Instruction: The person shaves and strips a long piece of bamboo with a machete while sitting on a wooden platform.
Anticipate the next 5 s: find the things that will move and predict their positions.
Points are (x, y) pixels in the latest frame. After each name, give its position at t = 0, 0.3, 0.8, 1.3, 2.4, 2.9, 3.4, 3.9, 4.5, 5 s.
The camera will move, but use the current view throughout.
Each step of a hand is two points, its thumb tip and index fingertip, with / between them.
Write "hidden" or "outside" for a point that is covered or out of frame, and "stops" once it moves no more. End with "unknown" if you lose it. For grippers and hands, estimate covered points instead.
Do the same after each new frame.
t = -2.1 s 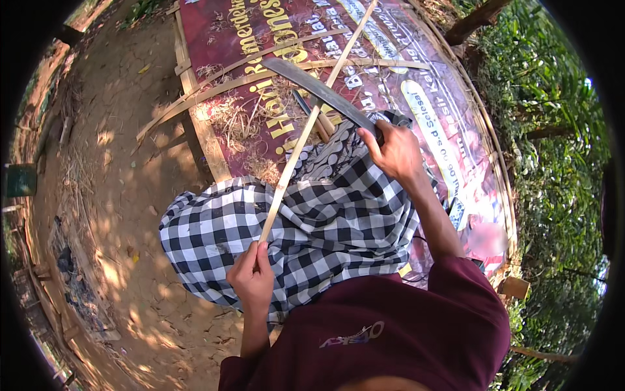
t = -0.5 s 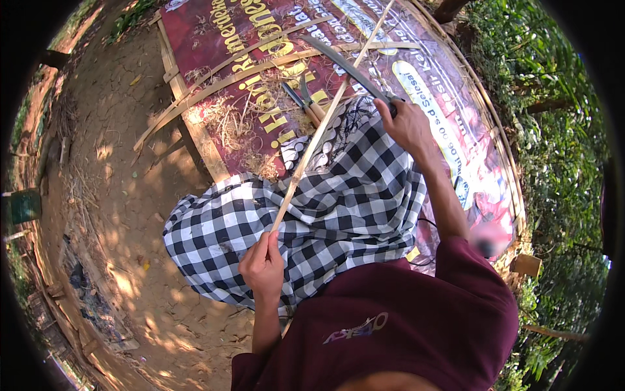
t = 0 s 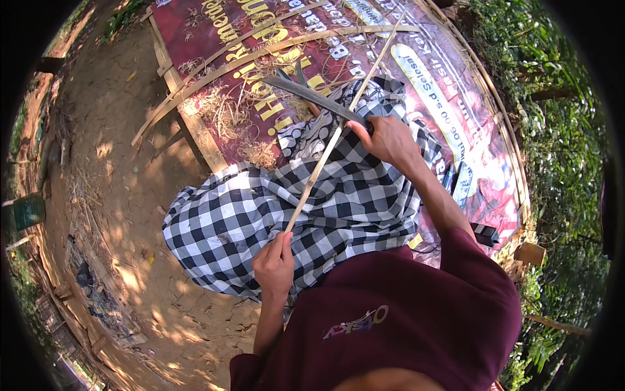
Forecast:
steel machete: (324, 102) (319, 151) (314, 169) (331, 168) (344, 106) (304, 170) (309, 160) (309, 127) (295, 184) (292, 193)
long thin bamboo strip: (332, 143) (337, 141) (335, 149) (355, 140) (350, 128) (339, 123) (332, 124) (321, 135) (323, 130) (321, 137)
left hand: (287, 232)/(284, 232) (289, 231)/(285, 231) (293, 230)/(288, 227) (322, 207)/(314, 211) (335, 180)/(331, 166) (324, 185)/(322, 172) (314, 196)/(312, 183) (304, 204)/(307, 194) (302, 210)/(304, 200) (298, 222)/(302, 215)
right hand: (346, 131)/(373, 138) (345, 160)/(373, 158) (339, 183)/(369, 177) (352, 183)/(377, 180) (365, 144)/(390, 147) (339, 180)/(367, 170) (338, 171)/(366, 162) (336, 155)/(362, 151) (324, 183)/(352, 161) (321, 196)/(347, 173)

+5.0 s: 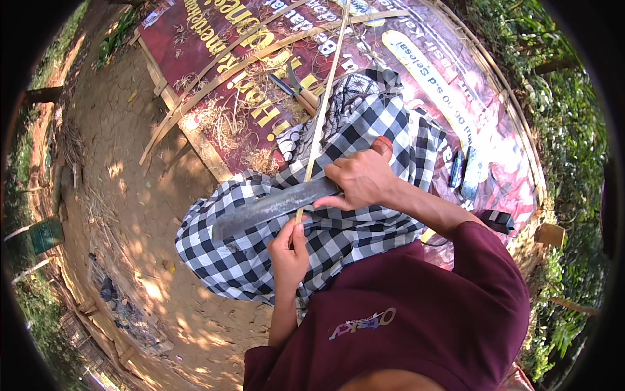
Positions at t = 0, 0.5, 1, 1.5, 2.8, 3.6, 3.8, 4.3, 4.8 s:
steel machete: (291, 198) (286, 207) (315, 74) (272, 152) (288, 85) (276, 158) (319, 23) (317, 17) (266, 57)
long thin bamboo strip: (316, 139) (305, 146) (278, 153) (278, 138) (293, 147) (293, 137) (308, 149) (277, 160) (104, 180)
left hand: (301, 226)/(305, 219) (294, 234)/(301, 238) (282, 250)/(290, 259) (285, 234)/(287, 249) (289, 253)/(289, 268) (288, 254)/(288, 269) (292, 266)/(291, 281) (279, 278)/(282, 292) (190, 284)/(210, 283)
right hand: (320, 199)/(346, 172) (315, 206)/(344, 180) (345, 100)/(371, 110) (304, 171)/(335, 149) (315, 104)/(344, 105) (305, 146)/(332, 117) (333, 47)/(361, 62) (329, 36)/(355, 51) (286, 65)/(311, 64)

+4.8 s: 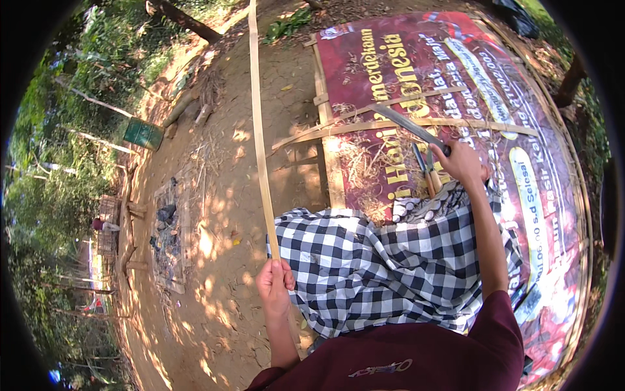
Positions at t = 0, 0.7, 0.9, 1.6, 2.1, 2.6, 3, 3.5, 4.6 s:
steel machete: (418, 131) (388, 199) (387, 197) (394, 199) stops
long thin bamboo strip: (260, 147) (224, 139) (206, 152) (223, 175) (235, 180) (249, 182) (247, 185) (250, 186) (239, 175)
left hand: (275, 259)/(288, 269) (275, 218)/(290, 223) (273, 225)/(290, 225) (239, 209)/(254, 194) (239, 214)/(253, 210) (252, 215)/(261, 213) (247, 217)/(258, 215) (247, 217)/(260, 213) (270, 229)/(290, 243)
right hand: (430, 146)/(448, 153) (401, 206)/(410, 193) (401, 203)/(411, 191) (404, 207)/(413, 189) stops

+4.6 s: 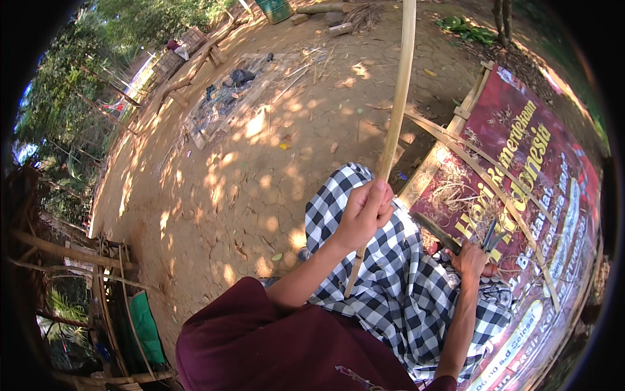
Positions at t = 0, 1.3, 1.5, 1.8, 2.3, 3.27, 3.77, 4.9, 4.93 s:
steel machete: (446, 239) (449, 194) (426, 213) (392, 241) (390, 243) (393, 244) (387, 256) (410, 233) (404, 235)
long thin bamboo strip: (398, 108) (379, 156) (393, 167) (422, 195) (424, 197) (433, 216) (440, 224) (443, 222) (444, 221)
left hand: (379, 178)/(381, 206) (361, 219)/(369, 235) (373, 222)/(381, 235) (397, 242)/(401, 241) (395, 247)/(404, 235) (402, 263)/(406, 260) (403, 266)/(406, 267) (411, 265)/(415, 258) (411, 265)/(416, 256)
right hand: (448, 252)/(467, 245) (444, 226)/(455, 230) (426, 242)/(439, 241) (409, 257)/(429, 248) (405, 265)/(425, 248) (402, 268)/(425, 258) (403, 271)/(427, 260) (418, 264)/(439, 258) (416, 265)/(438, 259)

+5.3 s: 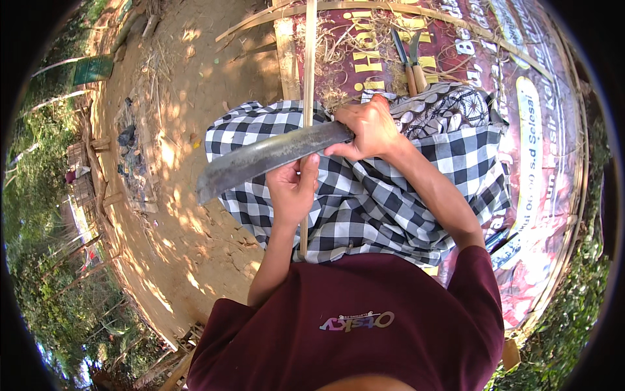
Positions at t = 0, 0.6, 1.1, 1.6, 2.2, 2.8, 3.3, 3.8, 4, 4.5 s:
steel machete: (288, 148) (287, 130) (292, 167) (289, 131) (280, 203) (279, 110) (290, 142) (289, 169) (292, 195) (281, 99)
long thin bamboo strip: (309, 86) (320, 81) (331, 88) (324, 88) (315, 106) (325, 106) (342, 107) (343, 107) (360, 115) (347, 84)
left hand: (315, 156)/(319, 155) (320, 167)/(317, 150) (327, 177)/(325, 163) (319, 187)/(315, 169) (314, 203)/(314, 188) (316, 208)/(312, 190) (319, 219)/(317, 198) (325, 201)/(322, 186) (329, 200)/(326, 188) (307, 196)/(300, 172)
right hand: (324, 156)/(348, 125) (323, 144)/(351, 118) (324, 174)/(353, 141) (323, 151)/(361, 125) (307, 204)/(339, 164) (318, 159)/(355, 135) (330, 178)/(371, 145) (331, 196)/(380, 169) (331, 206)/(378, 178) (340, 150)/(391, 125)

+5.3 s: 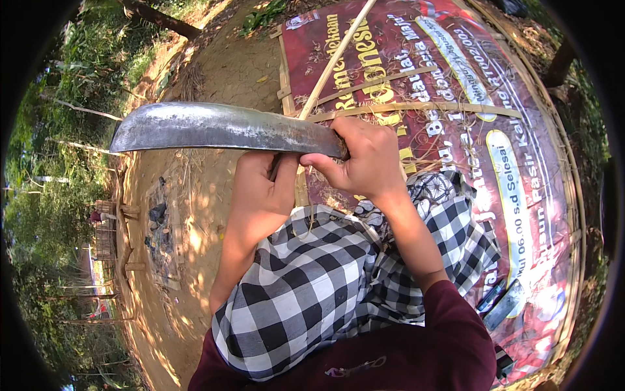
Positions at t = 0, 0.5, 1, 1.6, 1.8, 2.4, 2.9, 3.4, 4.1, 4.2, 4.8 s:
steel machete: (249, 130) (265, 150) (273, 133) (278, 130) (266, 159) (283, 118) (278, 122) (289, 108) (272, 146) (268, 161) (273, 157)
long thin bamboo strip: (312, 100) (327, 110) (329, 111) (331, 111) (328, 121) (341, 109) (338, 110) (347, 104) (341, 114) (332, 119) (344, 118)
left hand: (296, 142)/(305, 139) (307, 158)/(314, 163) (307, 168)/(314, 170) (309, 166)/(315, 172) (305, 176)/(311, 173) (312, 173)/(315, 172) (308, 175)/(313, 168) (305, 179)/(310, 155) (301, 180)/(308, 159) (298, 182)/(304, 161) (300, 186)/(308, 164)
right hand: (298, 162)/(339, 140) (309, 174)/(345, 152) (314, 165)/(350, 147) (318, 160)/(356, 141) (309, 176)/(343, 150) (324, 154)/(361, 139) (320, 159)/(356, 141) (327, 149)/(364, 137) (309, 167)/(346, 148) (302, 176)/(342, 157) (310, 171)/(349, 150)

